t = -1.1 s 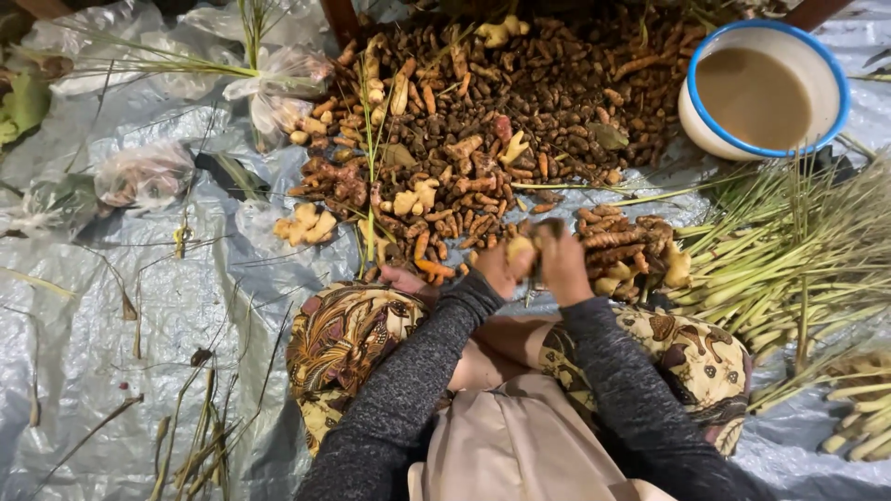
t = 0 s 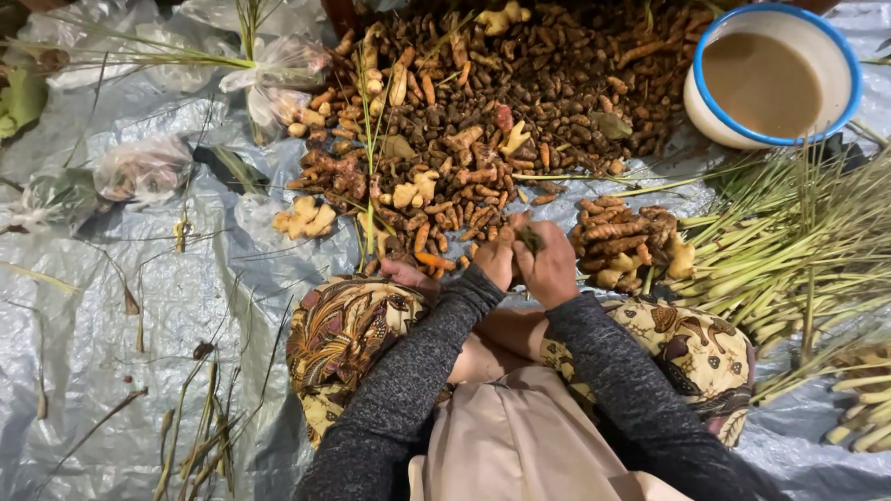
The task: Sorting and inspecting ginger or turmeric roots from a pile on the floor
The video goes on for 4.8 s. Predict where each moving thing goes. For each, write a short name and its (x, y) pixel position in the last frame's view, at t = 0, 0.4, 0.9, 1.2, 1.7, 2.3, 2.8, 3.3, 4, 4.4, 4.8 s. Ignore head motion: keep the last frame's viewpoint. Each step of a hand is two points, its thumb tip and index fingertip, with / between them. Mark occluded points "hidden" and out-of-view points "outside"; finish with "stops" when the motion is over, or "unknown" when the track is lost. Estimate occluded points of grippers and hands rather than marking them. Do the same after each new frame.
pale yellow ginger piece: (523, 249) (525, 251) (529, 247) (531, 245) (522, 234) (519, 225) (530, 251) hidden hidden (634, 259) (667, 250)
dirty gray-green cleaning cloth: (529, 239) (549, 227) (533, 235) (549, 262) (530, 240) (563, 235) (551, 260) (528, 249) (543, 261) (664, 249) (685, 236)
left hand: (506, 231)/(515, 225) (535, 250)/(532, 226) (516, 229)/(524, 219) (551, 252)/(540, 215) (510, 223)/(512, 213) (530, 244)/(503, 222) (535, 257)/(526, 242) (510, 225)/(521, 208) (559, 277)/(541, 213) (487, 210)/(476, 185) (437, 196)/(417, 166)
right hand: (515, 243)/(522, 227) (539, 224)/(539, 244) (532, 232)/(532, 225) (552, 217)/(540, 241) (515, 241)/(519, 219) (581, 207)/(565, 225) (540, 221)/(532, 242) (511, 241)/(520, 232) (534, 230)/(539, 235) (627, 223)/(647, 242) (680, 216)/(694, 233)

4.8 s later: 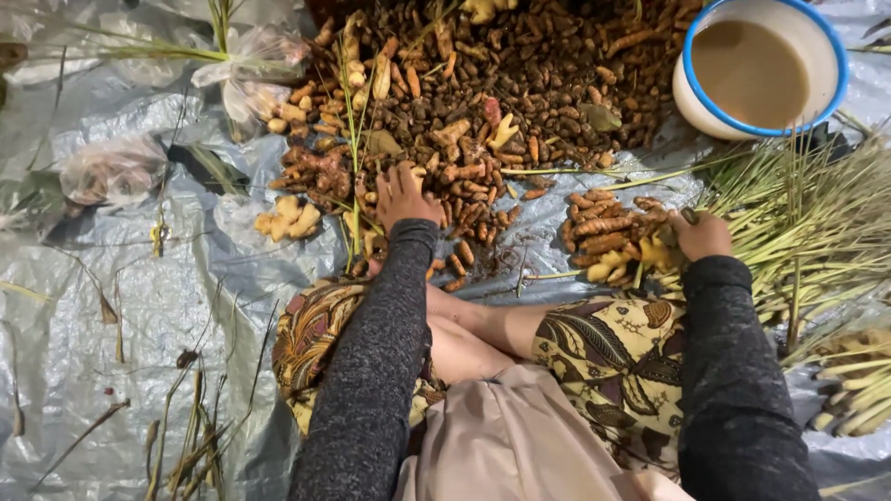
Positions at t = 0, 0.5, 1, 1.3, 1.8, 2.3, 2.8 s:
knobbly yellow ginger piece: (414, 178) (416, 198) (492, 215) (481, 231) (494, 225) (517, 246) (519, 250)
dirty gray-green cleaning cloth: (678, 231) (674, 228) (587, 223) (498, 248) (520, 244) (544, 240) (535, 234)
left hand: (427, 195)/(405, 165) (427, 205)/(396, 196) (477, 202)/(467, 204) (478, 231)/(474, 226) (490, 232)/(471, 219) (520, 260)/(506, 225) (525, 268)/(507, 237)
right hand: (673, 210)/(687, 228) (690, 205)/(693, 203) (609, 192)/(589, 186) (490, 242)/(503, 213) (525, 244)/(527, 232) (550, 228)/(542, 229) (534, 227)/(530, 220)

